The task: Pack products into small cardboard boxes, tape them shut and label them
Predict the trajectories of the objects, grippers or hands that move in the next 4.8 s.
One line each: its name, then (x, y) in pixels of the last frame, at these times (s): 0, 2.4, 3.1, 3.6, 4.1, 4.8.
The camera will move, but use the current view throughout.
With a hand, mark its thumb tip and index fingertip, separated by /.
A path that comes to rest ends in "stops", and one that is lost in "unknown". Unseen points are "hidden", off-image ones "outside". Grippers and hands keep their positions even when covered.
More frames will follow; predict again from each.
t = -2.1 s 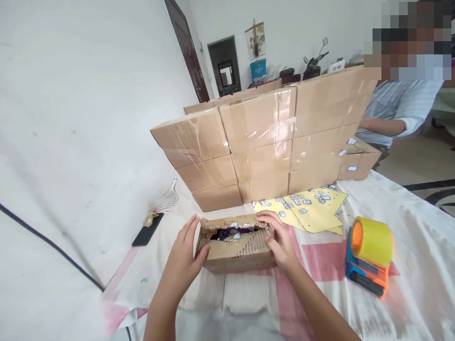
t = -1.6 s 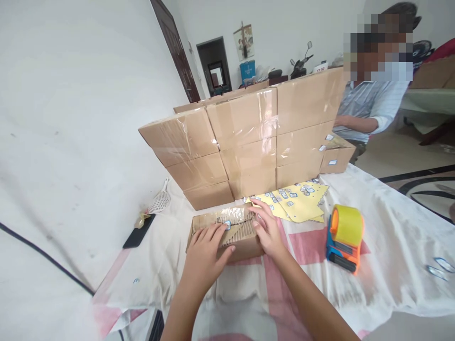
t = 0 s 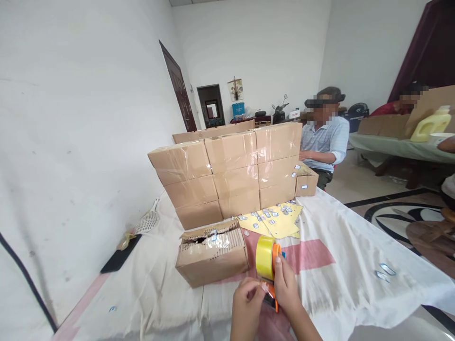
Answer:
small cardboard box with torn flaps: (212, 254) (212, 254) (212, 254) (212, 254) (210, 250) (213, 242)
orange and blue tape dispenser with yellow roll: (269, 269) (306, 251) (297, 243) stops
piece of clear tape: (264, 286) (186, 299) (203, 291) (204, 238) (189, 233) (190, 243)
left hand: (267, 282)/(269, 296) (182, 290)/(172, 276) (205, 294)/(199, 266) (168, 269)/(164, 259) (182, 250)/(190, 242) (180, 250)/(181, 237)
right hand: (276, 256)/(269, 268) (310, 238)/(317, 236) (207, 284)/(206, 291) (207, 228)/(209, 235) (189, 229)/(190, 233) (194, 230)/(193, 238)

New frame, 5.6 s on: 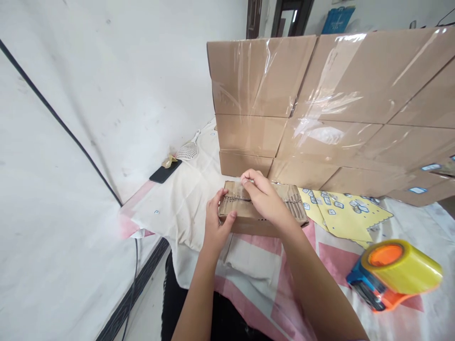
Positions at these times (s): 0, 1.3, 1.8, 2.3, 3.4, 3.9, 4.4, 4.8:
piece of clear tape: (239, 192) (236, 192) (233, 199) (231, 199) (234, 197) (236, 193) (239, 197) (240, 196)
left hand: (233, 211)/(223, 190) (231, 210)/(226, 195) (229, 212)/(223, 193) (225, 220)/(237, 206) (226, 220)/(238, 209) (229, 220)/(237, 210) (230, 221)/(236, 213) (233, 220)/(237, 212)
right hand: (244, 179)/(242, 187) (238, 185)/(239, 189) (237, 189)/(235, 195) (238, 193)/(234, 196) (248, 189)/(240, 183) (236, 192)/(239, 185) (318, 190)/(308, 185) (338, 215)/(329, 210)

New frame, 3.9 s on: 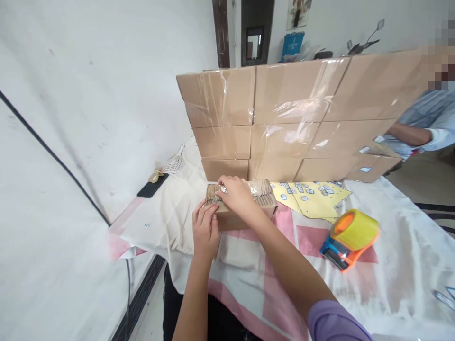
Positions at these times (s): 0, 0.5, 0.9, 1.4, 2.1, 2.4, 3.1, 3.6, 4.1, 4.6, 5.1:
small cardboard box with torn flaps: (240, 205) (237, 207) (238, 206) (234, 205) (220, 200) (213, 198) (225, 195) (240, 207) stops
small blue and white label sticker: hidden hidden hidden hidden hidden hidden (284, 200) (282, 214) (279, 221) stops
left hand: (212, 217)/(219, 206) (213, 217)/(218, 209) (215, 216)/(219, 208) (216, 218)/(214, 208) (192, 217)/(188, 207) (187, 217)/(181, 210) (198, 209)/(195, 201) (218, 212)/(218, 204) (220, 211)/(219, 205) (218, 211)/(219, 206) (222, 213)/(219, 208)
right hand: (217, 192)/(219, 186) (282, 179)/(275, 176) (307, 199)/(301, 196) (306, 185)/(300, 186) (278, 199)/(281, 197) (277, 199)/(281, 195) (287, 201)/(282, 200) (284, 221)/(282, 221) (283, 228)/(278, 225) (285, 229)/(279, 224) (282, 234)/(277, 223)

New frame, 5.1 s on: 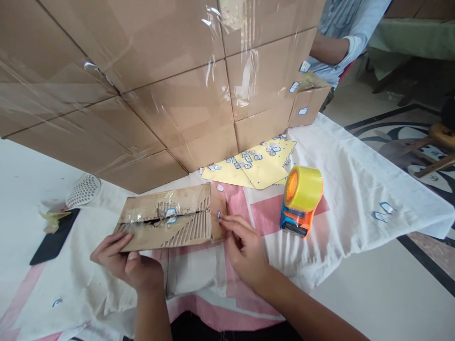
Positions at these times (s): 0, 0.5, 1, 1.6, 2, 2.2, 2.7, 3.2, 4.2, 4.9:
small cardboard box with torn flaps: (171, 220) (171, 217) (172, 213) (173, 212) (172, 215) (173, 217) (157, 242) hidden (340, 111) (309, 108)
small blue and white label sticker: (219, 216) (222, 214) (223, 208) (222, 207) (222, 207) (222, 208) (207, 238) outside (336, 137) (335, 136)
small open cardboard box: hidden hidden hidden hidden hidden hidden hidden hidden (20, 162) (32, 163)
left hand: (137, 249)/(133, 242) (143, 248)/(133, 241) (148, 247)/(133, 237) (152, 243)/(135, 234) (151, 245)/(134, 237) (149, 246)/(133, 239) (125, 265)/(110, 253) (148, 241)/(135, 225) (187, 235)/(185, 219) (55, 177)/(18, 164)
right hand: (229, 232)/(217, 225) (227, 232)/(227, 213) (233, 230)/(235, 214) (230, 225)/(231, 213) (229, 230)/(229, 213) (236, 225)/(233, 214) (201, 282)/(204, 198) (437, 211)/outside (313, 153)/(359, 131) (327, 228)/(324, 222)

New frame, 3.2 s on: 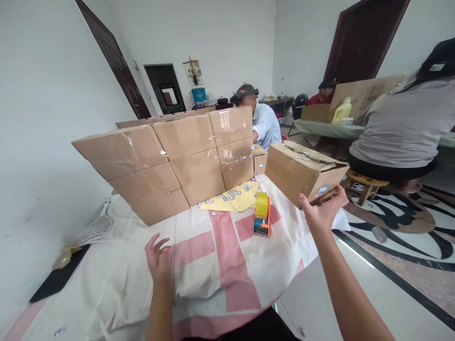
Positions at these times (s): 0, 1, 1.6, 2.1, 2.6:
small cardboard box with torn flaps: (304, 173) (266, 165) (247, 165) stops
small blue and white label sticker: (322, 189) (277, 177) (276, 176) (276, 176) hidden
small open cardboard box: hidden (118, 191) (108, 195) (96, 216) (72, 256)
left hand: (166, 246)/(158, 234) (191, 244)/(189, 233) (105, 208)/(88, 199) unknown
right hand: (298, 197)/(333, 185) (270, 187)/(288, 174) (279, 225)/(277, 223) unknown

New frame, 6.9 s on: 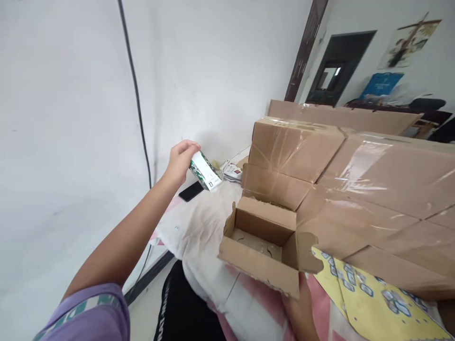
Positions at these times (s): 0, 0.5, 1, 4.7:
small open cardboard box: (264, 246) (262, 244) (261, 237) (251, 264)
green and white product carton: (205, 170) (246, 237) (256, 274) (269, 265)
left hand: (198, 150)/(197, 151) (246, 202)/(240, 212) (255, 278)/(252, 248) (202, 249)/(202, 236)
right hand: (278, 272)/(283, 260) (280, 283)/(291, 265) (268, 287)/(293, 258) (278, 303)/(296, 264)

